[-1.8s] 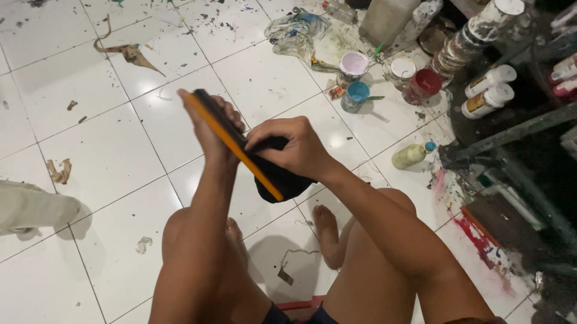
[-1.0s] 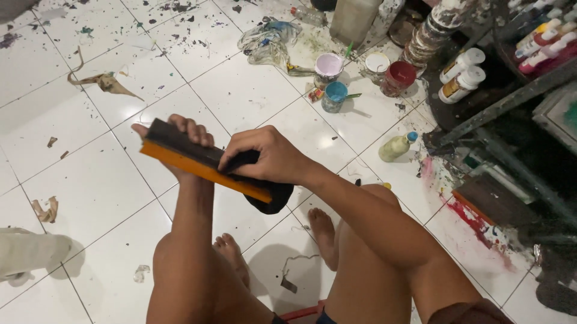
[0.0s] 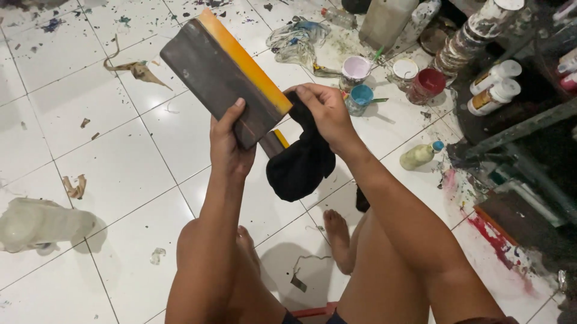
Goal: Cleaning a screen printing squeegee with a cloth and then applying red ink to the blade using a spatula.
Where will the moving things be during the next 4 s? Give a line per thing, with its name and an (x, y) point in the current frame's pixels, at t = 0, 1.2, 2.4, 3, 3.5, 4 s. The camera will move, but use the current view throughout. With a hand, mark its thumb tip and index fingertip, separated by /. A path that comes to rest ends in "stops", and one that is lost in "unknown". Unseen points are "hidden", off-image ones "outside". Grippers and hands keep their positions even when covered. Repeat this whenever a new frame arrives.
dark squeegee with clean yellow-orange blade: (225, 78) (301, 122) (267, 87) (263, 91) (217, 78) (255, 95)
large black cloth: (300, 160) (340, 132) (322, 166) (315, 149) (324, 156) (303, 168)
left hand: (241, 96)/(232, 90) (288, 129)/(302, 132) (273, 96)/(276, 102) (289, 109)/(274, 110) (242, 87)/(233, 99) (275, 129)/(260, 129)
right hand: (296, 81)/(284, 92) (349, 68)/(349, 45) (291, 140)/(283, 86) (280, 103)/(286, 82) (298, 121)/(288, 101) (306, 103)/(305, 112)

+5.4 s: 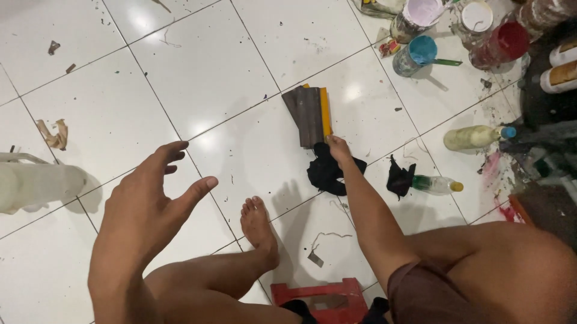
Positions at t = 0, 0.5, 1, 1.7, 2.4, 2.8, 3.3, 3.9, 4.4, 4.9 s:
large black cloth: (332, 171) (331, 174) (360, 188) (528, 295) outside outside (534, 323) (511, 322) (448, 300) (409, 248)
left hand: (214, 179)/(187, 153) (296, 168)/(269, 126) (362, 219)/(358, 160) outside outside outside/(572, 316) (562, 313)/(557, 301) (514, 314)/(515, 309) (488, 303)/(480, 299) (405, 244)/(410, 239)
right hand: (327, 135)/(329, 135) (334, 148)/(330, 154) (366, 165)/(367, 155) outside outside outside outside outside outside outside

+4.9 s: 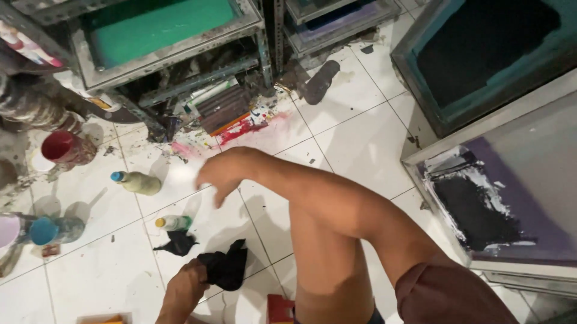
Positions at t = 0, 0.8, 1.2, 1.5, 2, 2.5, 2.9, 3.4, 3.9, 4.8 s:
large black cloth: (225, 266) (251, 259) stops
dark squeegee with red-inked orange blade: (225, 116) (225, 116) (225, 116) (228, 115) (232, 116) (234, 118) (234, 118) (239, 130) (222, 149) (167, 167)
left hand: (206, 286)/(203, 279) (228, 184)/(224, 181) (210, 135)/(208, 120) (207, 127)/(204, 118) (209, 128)/(207, 118) (229, 124)/(221, 123) (225, 129)/(227, 127) (232, 142)/(228, 142) (226, 158)/(228, 154) (175, 175)/(172, 177)
right hand: (217, 207)/(197, 188) (273, 128)/(257, 114) (299, 147)/(281, 131) (307, 153)/(284, 133) (306, 153)/(278, 134) (302, 159)/(275, 136) (301, 157)/(276, 136) (294, 152)/(268, 135) (297, 150)/(278, 133) (287, 155)/(270, 140)

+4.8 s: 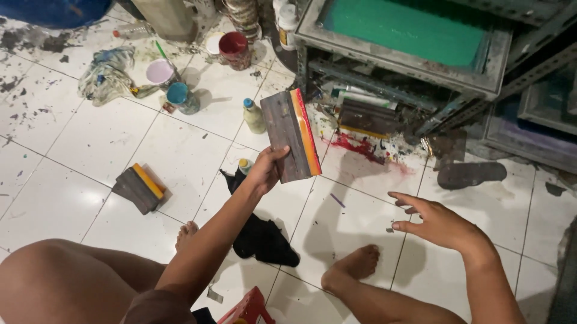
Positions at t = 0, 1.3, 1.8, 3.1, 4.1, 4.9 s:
dark squeegee with red-inked orange blade: (291, 136) (128, 111) (72, 118) (178, 126) (186, 75) outside
left hand: (290, 147)/(286, 145) (141, 127)/(166, 117) (99, 131)/(111, 116) (191, 141)/(198, 127) (186, 93)/(193, 97) outside
right hand: (393, 226)/(388, 194) (385, 187)/(399, 167) (328, 190)/(338, 168) (244, 156)/(245, 153) (279, 180)/(283, 165) unknown

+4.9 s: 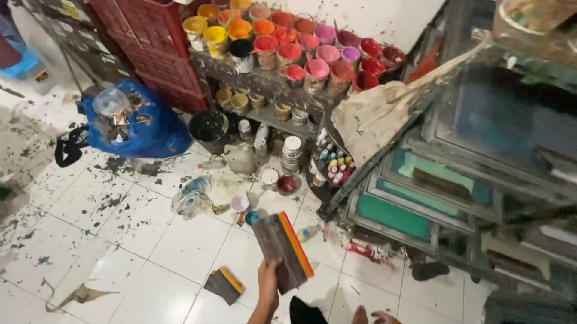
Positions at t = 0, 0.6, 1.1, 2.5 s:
dark squeegee with red-inked orange blade: (282, 252) (231, 246) (209, 255) (234, 132)
left hand: (279, 260)/(281, 256) (241, 261)/(236, 251) (222, 272)/(211, 261) (238, 139)/(235, 139)

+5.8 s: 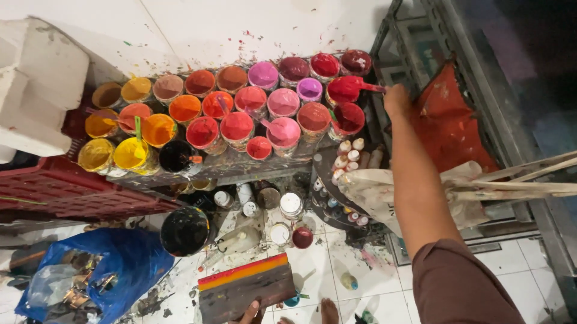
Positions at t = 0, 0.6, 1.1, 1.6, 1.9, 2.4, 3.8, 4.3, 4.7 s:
red-coated ink spatula: (366, 86) (364, 109) (363, 110) (364, 111) (364, 111) (365, 112) (366, 104) (370, 103) (366, 105)
right hand: (386, 89)/(390, 92) (371, 115)/(384, 120) (376, 123)/(377, 132) (380, 121)/(385, 124) (380, 122)/(381, 127) (381, 121)/(379, 126) (379, 121)/(377, 117) (386, 118)/(378, 118) (386, 115)/(379, 118)

